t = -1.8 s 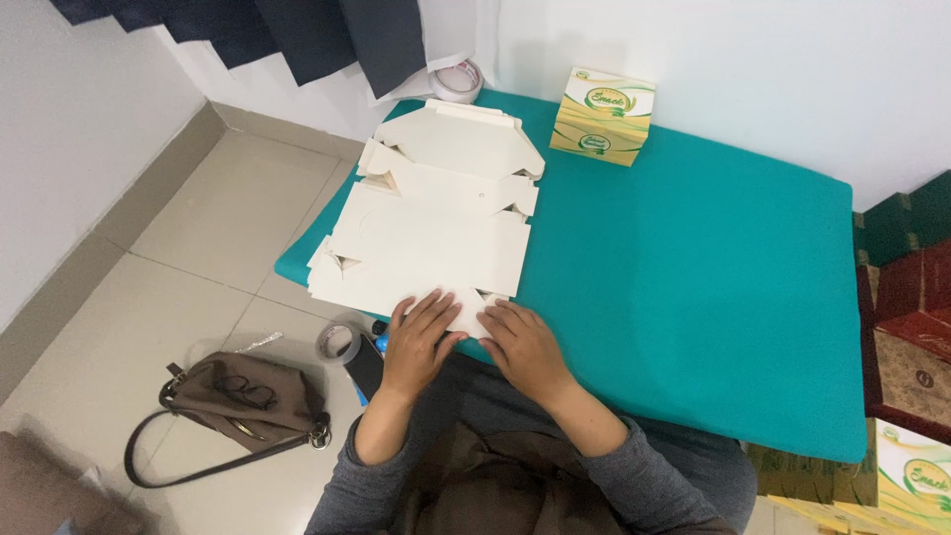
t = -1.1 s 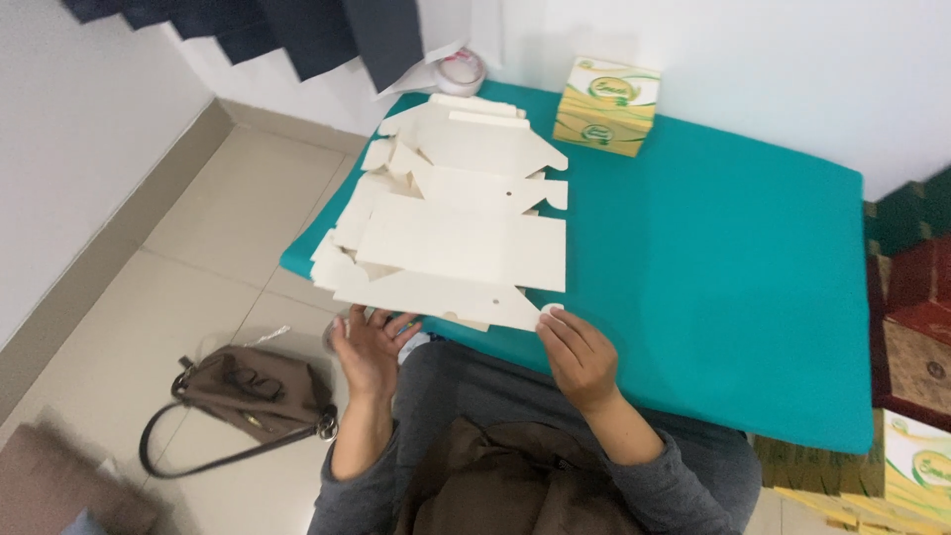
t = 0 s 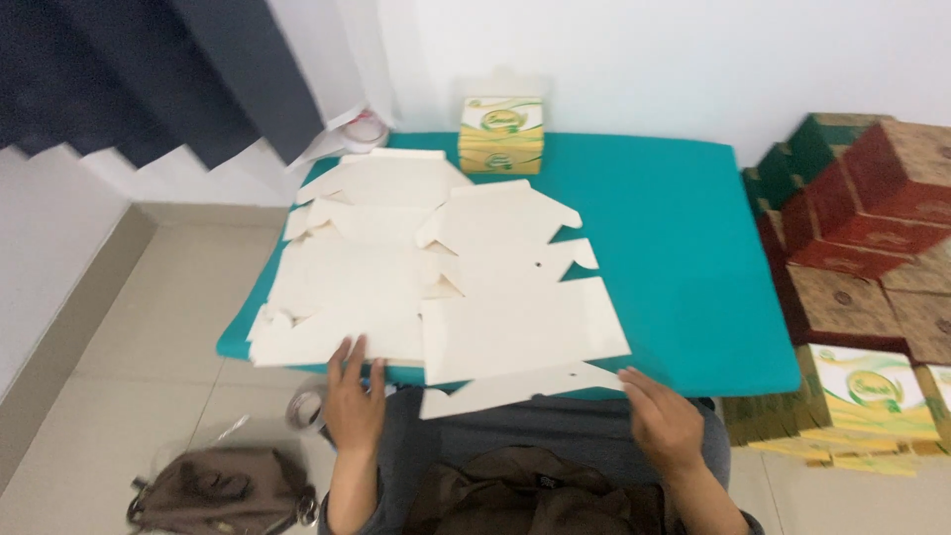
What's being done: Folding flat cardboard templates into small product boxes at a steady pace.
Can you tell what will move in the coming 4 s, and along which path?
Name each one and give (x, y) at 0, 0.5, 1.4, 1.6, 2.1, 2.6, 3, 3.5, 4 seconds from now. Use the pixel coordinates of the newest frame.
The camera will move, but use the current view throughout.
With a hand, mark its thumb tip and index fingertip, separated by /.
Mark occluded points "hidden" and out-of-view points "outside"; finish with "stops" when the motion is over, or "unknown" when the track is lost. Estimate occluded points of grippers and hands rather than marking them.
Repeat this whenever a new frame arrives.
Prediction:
flat die-cut cardboard box template: (513, 294) (615, 277) (616, 276) (614, 275) (610, 275) stops
left hand: (378, 360)/(360, 340) (399, 369)/(381, 346) (544, 376)/(553, 356) (545, 376)/(551, 354) (549, 380)/(544, 348) (581, 395)/(592, 366) (593, 401)/(608, 371) (613, 408)/(629, 366) (620, 409)/(642, 375)
right hand: (636, 385)/(630, 384) (718, 387)/(714, 382) (713, 375)/(702, 362) (715, 373)/(707, 336) (686, 378)/(708, 351) (697, 395)/(727, 370) (696, 391)/(718, 368) (628, 409)/(634, 372) (644, 402)/(652, 354)

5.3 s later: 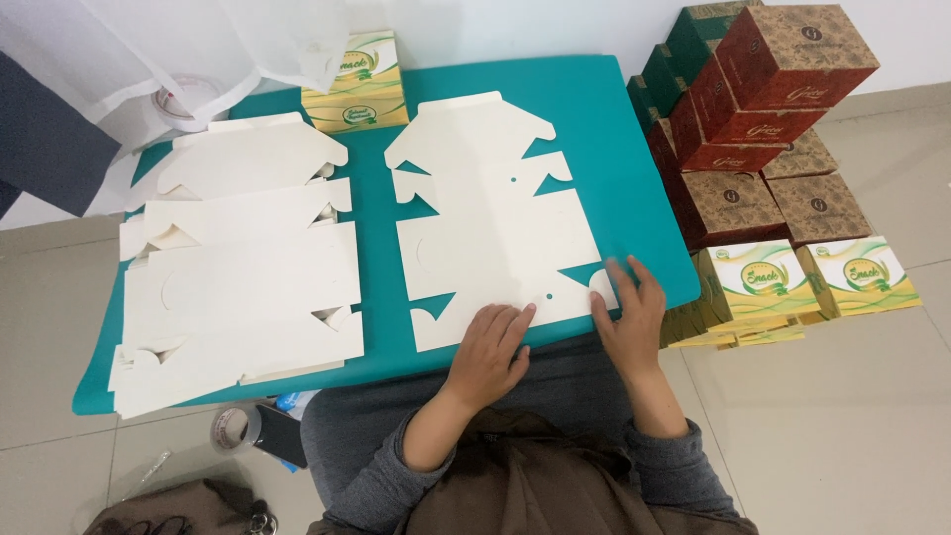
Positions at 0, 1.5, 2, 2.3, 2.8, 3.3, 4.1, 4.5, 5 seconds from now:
flat die-cut cardboard box template: (490, 218) (488, 212) (486, 216) (488, 214) (478, 220) (483, 216) (478, 234) stops
left hand: (528, 344)/(536, 303) (484, 360)/(484, 319) (487, 336)/(475, 295) (496, 374)/(497, 344) (449, 328)/(419, 284) (462, 351)/(452, 316) (438, 299)/(427, 271) (479, 358)/(483, 324) (470, 366)/(474, 332)
right hand: (594, 295)/(609, 263) (492, 362)/(493, 321) (491, 362)/(491, 322) (494, 361)/(494, 321) (551, 331)/(561, 287) (561, 334)/(565, 292) (566, 276)/(575, 245) (535, 310)/(529, 291) (510, 359)/(508, 325)

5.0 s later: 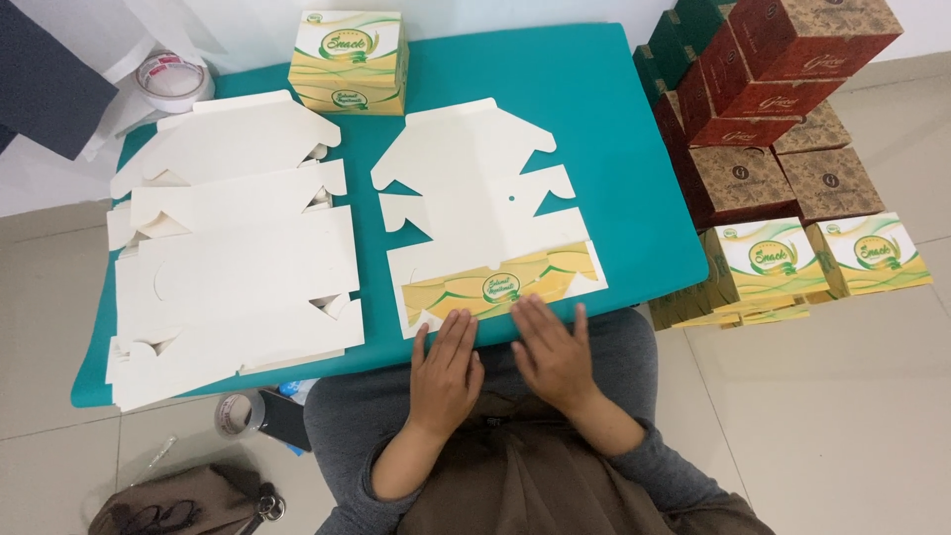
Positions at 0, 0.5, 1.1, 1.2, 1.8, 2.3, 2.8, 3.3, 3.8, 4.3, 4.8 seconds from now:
flat die-cut cardboard box template: (481, 217) (481, 220) (482, 206) (482, 202) (483, 223) (481, 226) (468, 230) (456, 226) stops
left hand: (473, 352)/(477, 318) (485, 351)/(486, 317) (488, 302)/(471, 250) (483, 298)/(472, 244) (453, 347)/(456, 320) (492, 346)/(506, 324) (502, 350)/(510, 325) (504, 343)/(504, 296) (505, 340)/(507, 296) (504, 339)/(506, 294) (477, 348)/(462, 302)
right hand: (513, 344)/(511, 309) (492, 356)/(489, 319) (533, 284)/(544, 229) (532, 276)/(540, 229) (535, 347)/(531, 335) (587, 319)/(589, 294) (546, 329)/(536, 288) (542, 325)/(515, 297) (539, 284)/(516, 242) (546, 320)/(524, 272) (568, 314)/(550, 292)

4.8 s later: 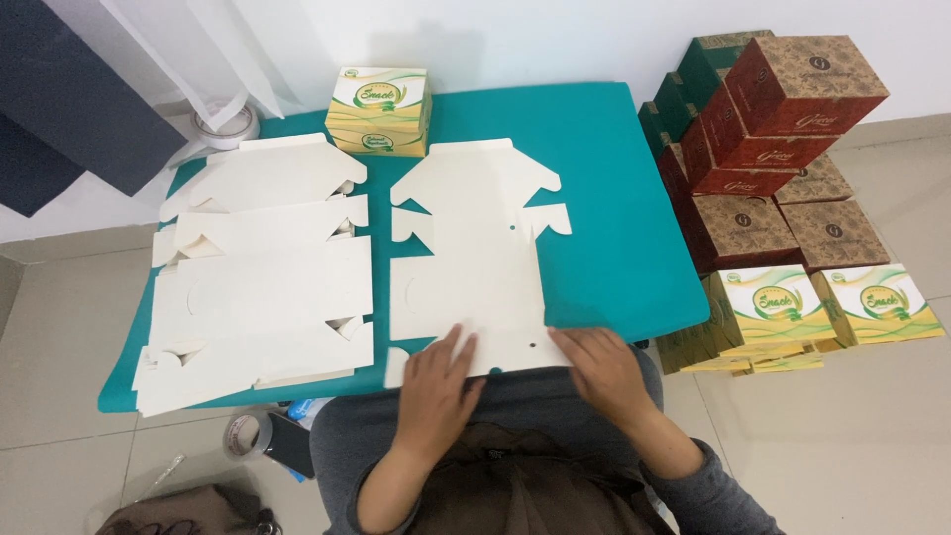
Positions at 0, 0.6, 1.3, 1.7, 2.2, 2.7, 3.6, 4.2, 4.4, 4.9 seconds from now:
flat die-cut cardboard box template: (470, 263) (491, 259) (503, 255) (508, 256) (510, 259) (503, 257) (545, 251) (519, 275) stops
left hand: (482, 379)/(471, 333) (432, 380)/(407, 335) (448, 353)/(453, 295) (446, 339)/(476, 302) (469, 298)/(466, 267) (411, 326)/(445, 312) (415, 265)/(376, 223) (410, 292)/(415, 249) (481, 337)/(478, 297) (493, 354)/(473, 294)
right hand: (572, 351)/(556, 328) (555, 365)/(564, 313) (490, 384)/(480, 334) (494, 384)/(483, 330) (496, 383)/(485, 333) (502, 368)/(481, 331) (506, 364)/(503, 353) (566, 360)/(569, 318) (576, 353)/(571, 314) (586, 335)/(581, 314)

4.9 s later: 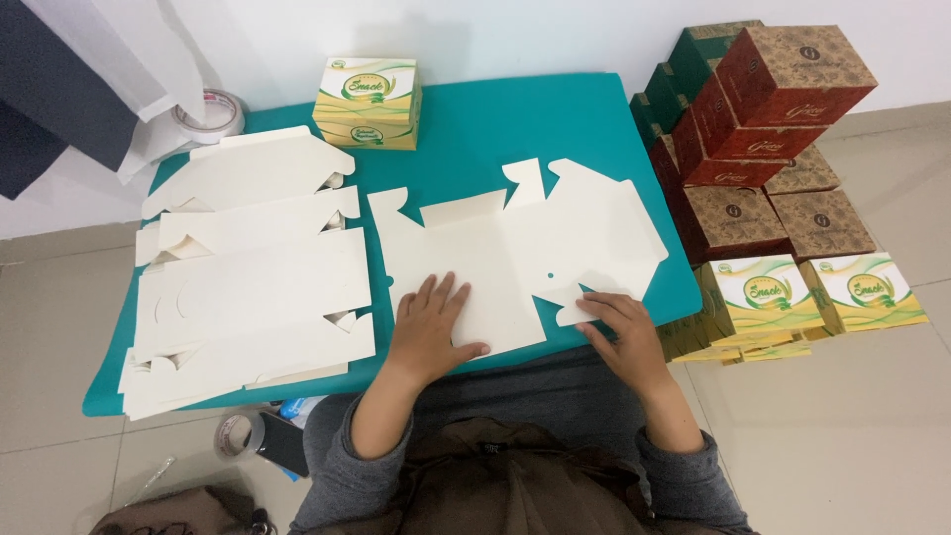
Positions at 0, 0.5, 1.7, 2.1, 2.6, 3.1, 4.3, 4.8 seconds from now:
flat die-cut cardboard box template: (513, 267) (509, 264) (499, 265) (500, 260) (494, 264) (491, 263) (492, 262) (578, 217)
left hand: (487, 348)/(465, 287) (537, 351)/(539, 303) (538, 337)/(542, 303) (532, 341)/(546, 293) (546, 342)/(544, 307) (571, 323)/(566, 280) (574, 321)/(567, 278) (539, 306)/(561, 280)
right hand: (579, 325)/(574, 305) (568, 265)/(580, 240) (551, 285)/(569, 247) (543, 342)/(537, 310) (606, 296)/(609, 282) (591, 253)/(602, 217) (607, 265)/(611, 237) (626, 321)/(630, 295)

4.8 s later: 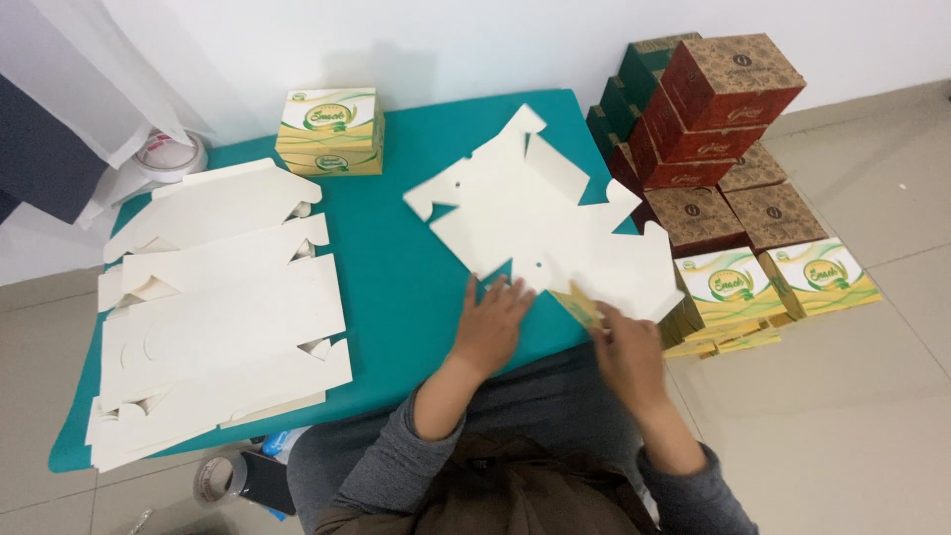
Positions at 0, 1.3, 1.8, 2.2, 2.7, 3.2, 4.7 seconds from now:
flat die-cut cardboard box template: (542, 230) (464, 219) (466, 218) (465, 213) (462, 212) (467, 211) (456, 227)
left hand: (512, 318)/(531, 292) (439, 332)/(432, 304) (461, 326)/(457, 307) (470, 364)/(469, 329) (455, 361)/(450, 329) (463, 341)/(461, 309) (508, 353)/(502, 308)
right hand: (596, 327)/(597, 302) (523, 326)/(515, 323) (518, 318)/(513, 315) (467, 367)/(468, 329) (497, 355)/(509, 320) (535, 327)/(532, 305) (517, 341)/(511, 285)

